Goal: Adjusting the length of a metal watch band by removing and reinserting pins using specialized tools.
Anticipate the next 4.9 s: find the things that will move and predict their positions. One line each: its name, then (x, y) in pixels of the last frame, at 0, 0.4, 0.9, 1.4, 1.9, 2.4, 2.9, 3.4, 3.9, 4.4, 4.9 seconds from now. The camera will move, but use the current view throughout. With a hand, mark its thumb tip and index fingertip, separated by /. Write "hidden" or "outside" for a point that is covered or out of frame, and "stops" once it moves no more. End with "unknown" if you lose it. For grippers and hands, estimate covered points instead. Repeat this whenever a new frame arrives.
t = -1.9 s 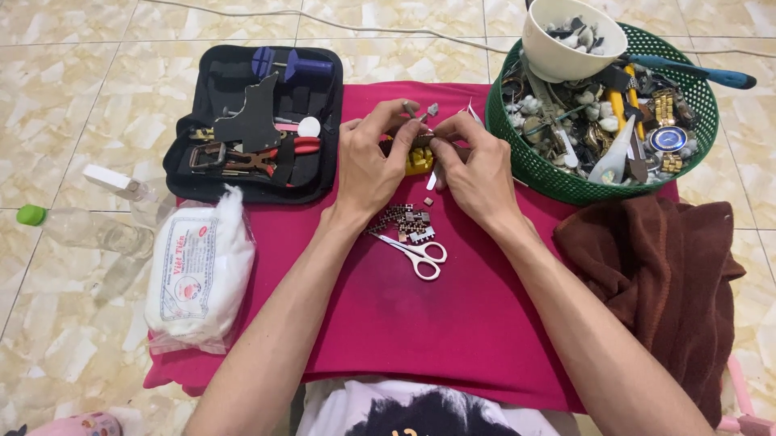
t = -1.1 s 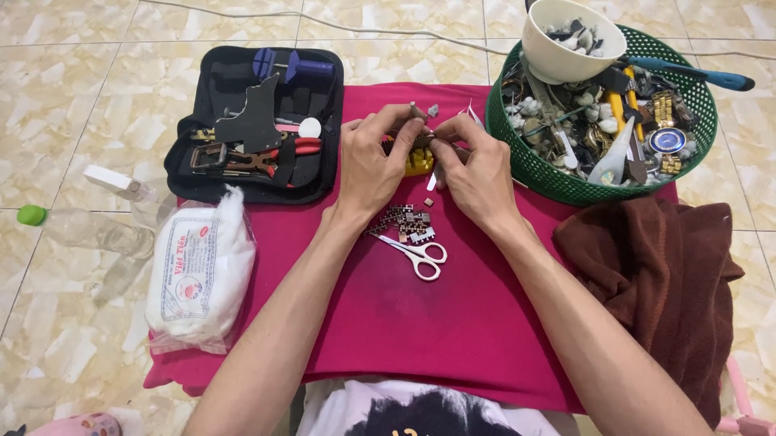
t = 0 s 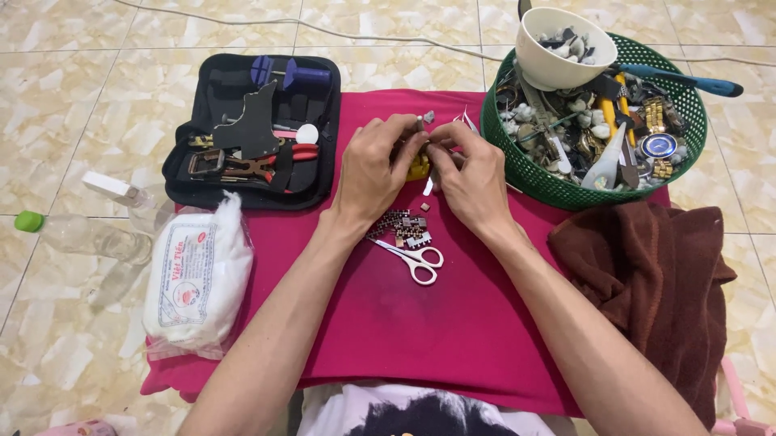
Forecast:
small watchmaker's hammer: (424, 134) (424, 134) (424, 134) (424, 134) (440, 144) (451, 128) (453, 139) (459, 129) (456, 138) (462, 130) (462, 130)
right hand: (431, 148)/(427, 138) (434, 152)/(430, 145) (420, 176)/(424, 145) (432, 169)/(423, 146) (455, 152)/(455, 141) (465, 145)/(463, 140) (467, 151)/(459, 147) (475, 146)/(468, 140) (468, 150)/(460, 148) (477, 147)/(466, 146) (475, 147)/(468, 147)

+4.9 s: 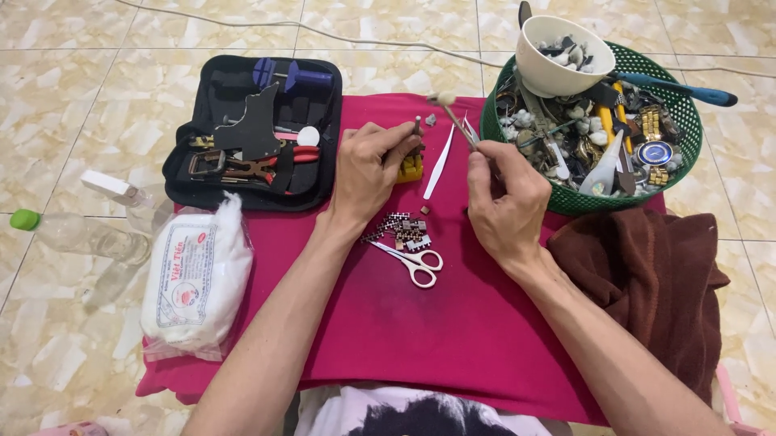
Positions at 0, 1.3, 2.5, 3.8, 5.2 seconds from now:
right hand: (477, 149)/(470, 150) (476, 151)/(472, 157) (480, 155)/(473, 165) stops

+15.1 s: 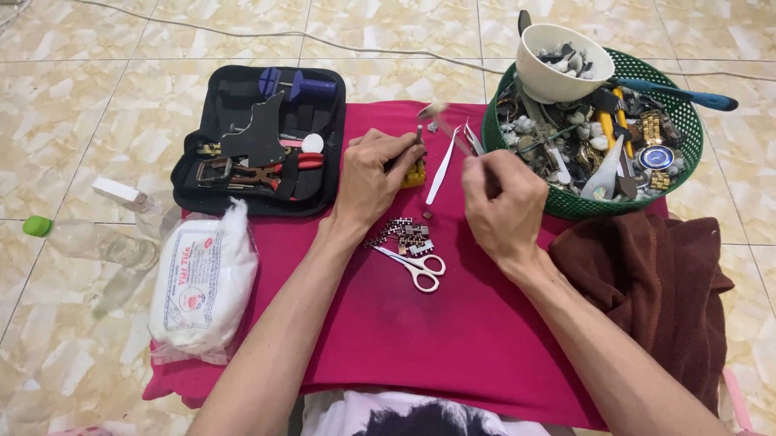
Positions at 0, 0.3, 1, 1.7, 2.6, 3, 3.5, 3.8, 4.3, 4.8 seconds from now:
small watchmaker's hammer: (461, 144) (458, 145) (450, 147) (458, 142) (423, 143) (434, 147) stops
metal pin punch: (420, 134) (419, 135) (420, 140) (416, 136) (398, 126) (388, 121) (383, 119) (386, 119) (390, 122) (392, 123)
left hand: (422, 150)/(421, 138) (423, 150)/(420, 138) (426, 151)/(423, 142) (425, 149)/(420, 145) (416, 139)/(415, 138) (408, 130)/(409, 132) (404, 126)/(404, 131) (405, 126)/(404, 133) (409, 129)/(408, 135) (409, 131)/(408, 135)
right hand: (472, 157)/(471, 172) (467, 160)/(468, 179) (467, 157)/(466, 174) (471, 156)/(468, 155) (417, 169)/(424, 157) (424, 170)/(425, 166) (442, 166)/(446, 165) (405, 217)/(405, 213) (416, 215)/(418, 213) (422, 209)/(424, 207)

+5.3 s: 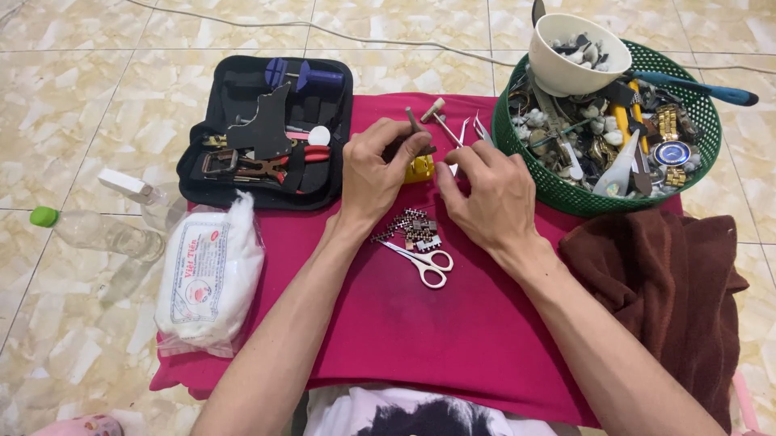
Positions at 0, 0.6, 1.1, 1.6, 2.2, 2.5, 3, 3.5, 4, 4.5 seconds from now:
metal pin punch: (412, 120) (410, 120) (397, 115) (403, 105) (401, 97) (391, 108) (400, 116) (396, 122) (388, 117) (359, 103)
dark metal watch band: (426, 150) (426, 152) hidden hidden hidden (410, 162) (413, 167) (413, 169) (412, 168) (403, 157)
yellow band holder block: (418, 168) (417, 170) (415, 161) (418, 150) (423, 151) (415, 167) stops
left hand: (432, 134)/(429, 135) (429, 131)/(423, 138) (419, 120)/(407, 129) (423, 111)/(411, 120) (420, 103)/(415, 115) (407, 113)/(401, 127) (412, 125)/(405, 142) (409, 131)/(403, 147) (399, 122)/(396, 143) (375, 106)/(370, 136)
right hand: (442, 163)/(448, 161) (428, 153)/(427, 145) (422, 189)/(430, 188) (396, 194)/(406, 178) (411, 178)/(414, 170) (421, 153)/(426, 151) (429, 151)/(433, 149) (428, 153)/(434, 152) (426, 152)/(428, 151) (428, 156)/(425, 143)

